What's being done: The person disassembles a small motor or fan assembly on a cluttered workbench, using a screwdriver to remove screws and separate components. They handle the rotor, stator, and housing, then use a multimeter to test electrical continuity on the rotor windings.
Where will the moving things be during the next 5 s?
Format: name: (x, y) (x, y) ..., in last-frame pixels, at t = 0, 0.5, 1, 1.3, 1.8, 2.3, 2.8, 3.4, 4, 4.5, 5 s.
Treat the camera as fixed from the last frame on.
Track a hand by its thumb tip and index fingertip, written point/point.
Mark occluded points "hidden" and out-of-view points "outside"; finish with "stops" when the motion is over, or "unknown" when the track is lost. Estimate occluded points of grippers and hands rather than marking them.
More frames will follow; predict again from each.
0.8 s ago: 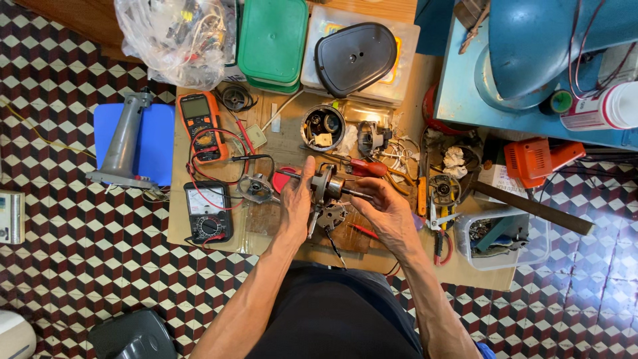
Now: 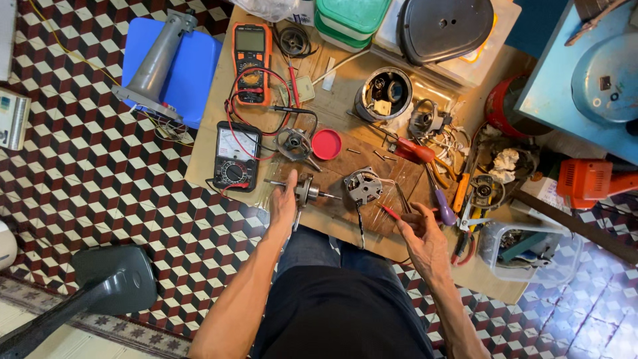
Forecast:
metal motor rotor with shaft and end housing: (305, 190) (317, 187) (324, 189) (324, 189) (324, 189) (324, 189) (324, 189) (324, 189) (324, 189) (324, 189) (338, 195)
small dark washer: hidden hidden hidden hidden hidden hidden hidden outside (398, 229) (366, 221) (366, 216)
left hand: (293, 174)/(293, 174) (302, 163)/(302, 168) (289, 161)/(291, 167) (263, 164)/(267, 157) (570, 129)/(622, 161) outside outside outside (400, 232)/(390, 224) (367, 225)/(362, 213) (322, 180)/(317, 182)
right hand: (402, 224)/(414, 203) (396, 241)/(413, 225) (393, 244)/(411, 228) (465, 244)/(459, 232) outside outside outside outside (418, 234)/(407, 231) (372, 227)/(366, 226) (372, 219)/(366, 220)

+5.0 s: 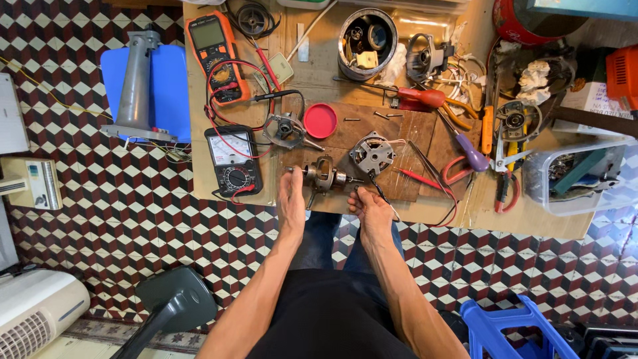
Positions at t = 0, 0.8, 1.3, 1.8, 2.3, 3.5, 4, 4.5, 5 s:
metal motor rotor with shaft and end housing: (325, 176) (309, 182) (361, 141) (387, 132) (348, 138) (327, 155) (350, 143) (362, 139) (372, 135)
small dark washer: (357, 188) (429, 154) hidden hidden hidden hidden hidden hidden hidden
left hand: (294, 172)/(296, 172) (273, 165)/(292, 166) (327, 117)/(346, 127) (353, 100)/(366, 109) (311, 116)/(313, 128) (283, 137)/(303, 136) (307, 125)/(330, 128) (317, 118)/(346, 131) (324, 110)/(352, 116)
right hand: (362, 190)/(359, 192) (437, 154)/(431, 159) (490, 140)/(472, 139) (445, 152)/(450, 140) (451, 150)/(458, 142) (432, 137)/(438, 130) (430, 156)/(431, 147) (446, 163)/(447, 154) (453, 163)/(448, 151)

